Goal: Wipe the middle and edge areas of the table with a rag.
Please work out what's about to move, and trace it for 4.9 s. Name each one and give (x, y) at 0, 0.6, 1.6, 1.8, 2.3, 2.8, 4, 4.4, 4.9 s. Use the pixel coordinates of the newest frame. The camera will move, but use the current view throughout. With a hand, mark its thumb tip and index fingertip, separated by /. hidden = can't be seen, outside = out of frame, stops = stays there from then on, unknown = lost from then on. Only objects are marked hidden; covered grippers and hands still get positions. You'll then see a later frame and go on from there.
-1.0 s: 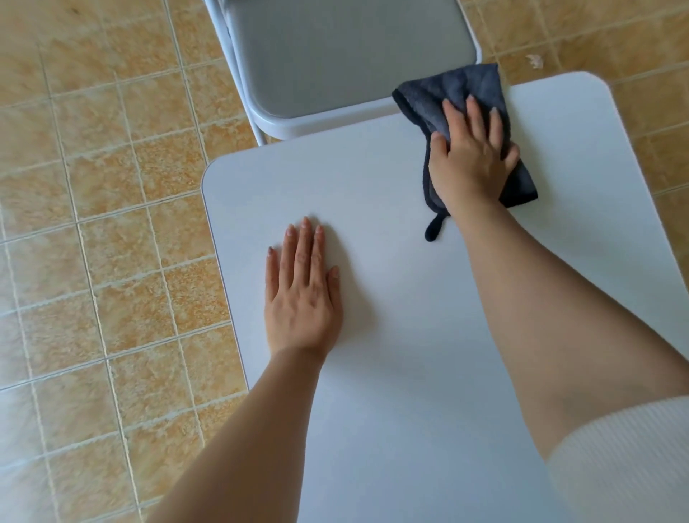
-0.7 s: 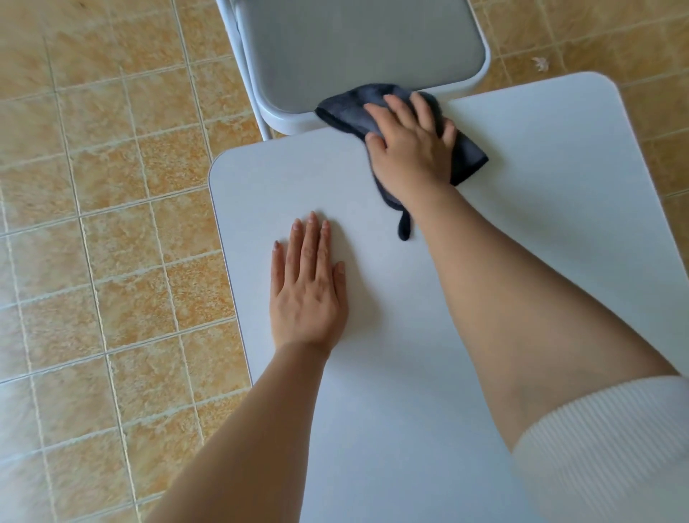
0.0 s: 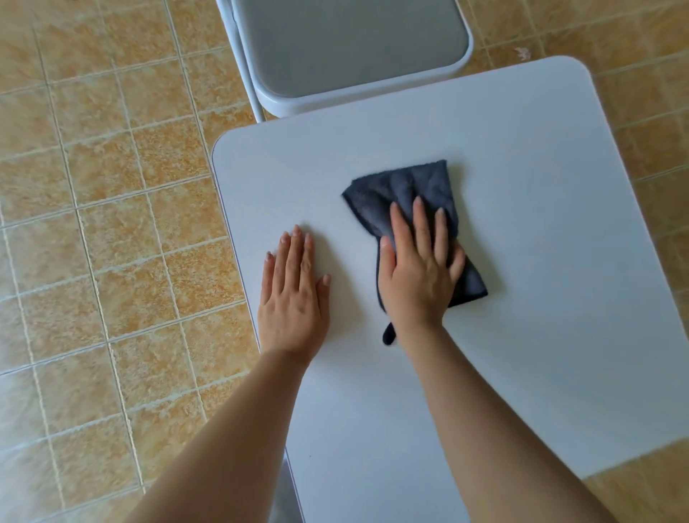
dark gray rag: (416, 232) (466, 214) (452, 400) (527, 395) (487, 391) (500, 270) (430, 304) (354, 259) (369, 187)
left hand: (317, 271)/(297, 235) (316, 272)/(298, 235) (354, 334)/(336, 294) (352, 333)/(335, 294) (352, 332)/(336, 292) (348, 331)/(333, 293) (317, 369)/(299, 330) stops
right hand: (390, 242)/(399, 215) (430, 207)/(450, 182) (436, 403)/(452, 372) (505, 374)/(525, 350) (464, 397)/(476, 367) (463, 271)/(478, 244) (405, 298)/(414, 269) (342, 277)/(339, 246) (338, 197)/(346, 162)

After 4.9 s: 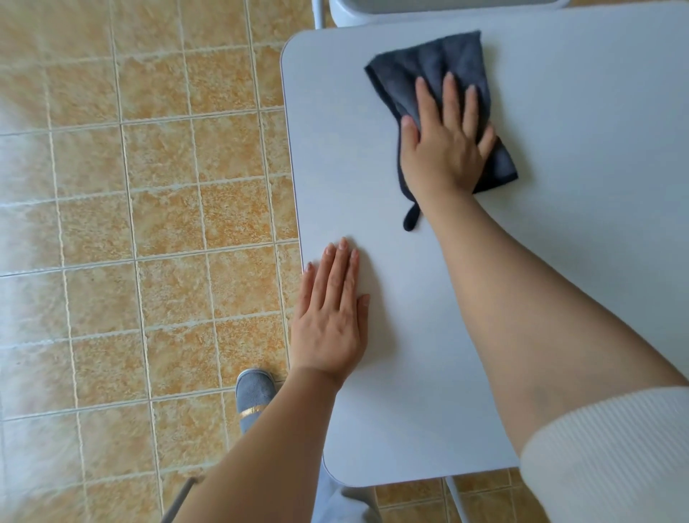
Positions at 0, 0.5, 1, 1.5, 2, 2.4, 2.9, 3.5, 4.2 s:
dark gray rag: (444, 115) (427, 200) (426, 319) (440, 349) (500, 368) (486, 404) (479, 239) (379, 358) (366, 394)
left hand: (357, 291)/(344, 250) (354, 296)/(343, 255) (340, 341)/(326, 296) (340, 340)/(327, 295) (347, 351)/(341, 305) (350, 350)/(341, 305) (348, 351)/(339, 305) (329, 364)/(314, 316) (348, 409)/(347, 358)
right hand: (409, 121)/(424, 85) (412, 212)/(411, 178) (405, 324)/(419, 291) (414, 346)/(438, 321) (475, 356)/(501, 331) (463, 398)/(480, 369) (443, 235)/(463, 203) (356, 375)/(367, 334) (398, 409)/(423, 369)

